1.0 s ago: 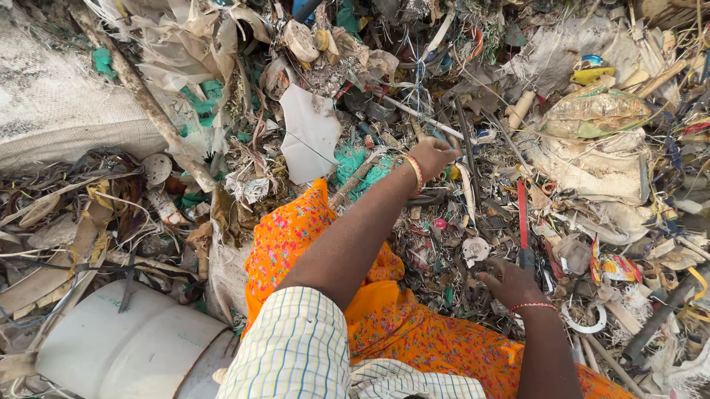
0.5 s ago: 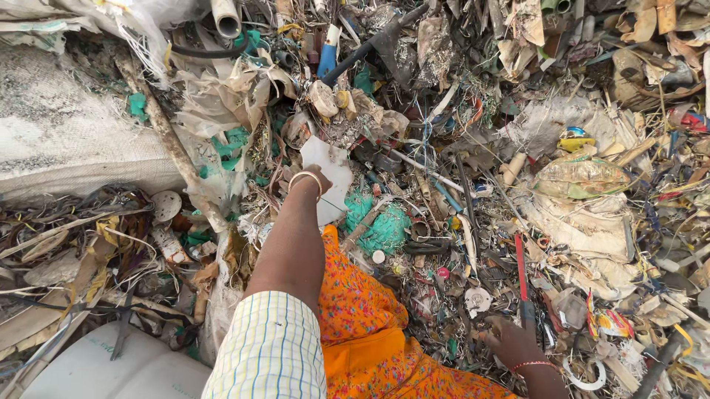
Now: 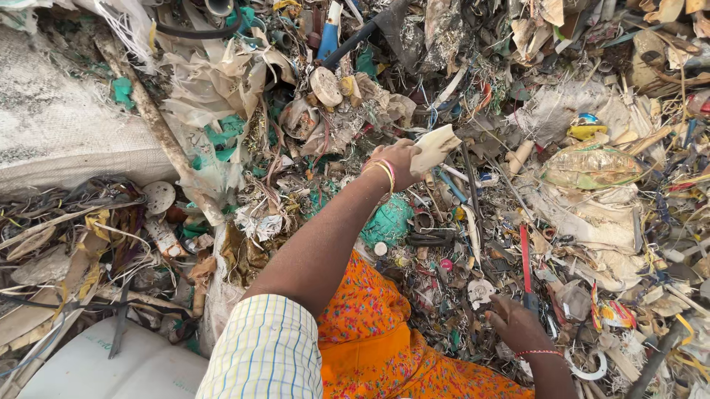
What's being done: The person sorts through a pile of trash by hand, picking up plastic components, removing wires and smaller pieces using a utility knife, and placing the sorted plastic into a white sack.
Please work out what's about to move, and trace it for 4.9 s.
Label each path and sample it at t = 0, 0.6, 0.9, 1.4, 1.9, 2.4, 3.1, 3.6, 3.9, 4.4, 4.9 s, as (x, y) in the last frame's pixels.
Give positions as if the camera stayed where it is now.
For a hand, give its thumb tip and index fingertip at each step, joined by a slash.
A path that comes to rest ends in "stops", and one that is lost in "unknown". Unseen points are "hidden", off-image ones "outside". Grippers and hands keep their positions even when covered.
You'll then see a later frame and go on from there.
flat white plastic shard: (434, 149) (477, 275) (480, 295) (478, 294) (481, 293) (480, 292) (482, 295) (481, 292) (478, 290) stops
green netting clump: (387, 222) (387, 222) (387, 222) (387, 222) (387, 222) (387, 222) (387, 222) (387, 222) (387, 222) (387, 222) (363, 174)
left hand: (421, 180)/(418, 152) (441, 280)/(467, 264) (356, 185)/(356, 178) (346, 203)/(356, 186) (354, 186)/(352, 184) (343, 199)/(340, 182) (330, 208)/(333, 197) (320, 189)/(316, 179) (331, 192)/(329, 183) (376, 202)/(373, 176) (369, 187)/(369, 180)
right hand: (488, 313)/(494, 294) (494, 296)/(506, 307) (495, 301)/(512, 314) (488, 304)/(508, 327) (489, 302)/(506, 325) (489, 304)/(505, 327) (492, 307)/(509, 329) (490, 305)/(506, 329) (487, 304)/(505, 325) (484, 302)/(497, 325) (485, 301)/(498, 323)

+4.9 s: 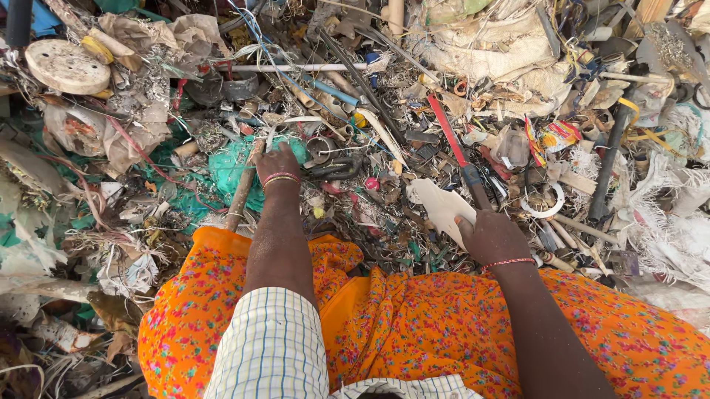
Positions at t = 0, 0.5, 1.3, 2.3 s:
flat white plastic shard: (443, 208) (443, 209) (476, 197) (488, 193)
green netting clump: (253, 168) (260, 170) (276, 158) (276, 158)
dark grey plastic piece: (335, 167) (335, 167) (330, 148) (546, 244)
left hand: (286, 159)/(282, 150) (298, 169)/(297, 169) (351, 170)/(347, 155) (481, 209)/(472, 190)
right hand: (458, 219)/(481, 230) (456, 218)/(480, 230) (489, 201)/(506, 213) (524, 198)/(522, 195)

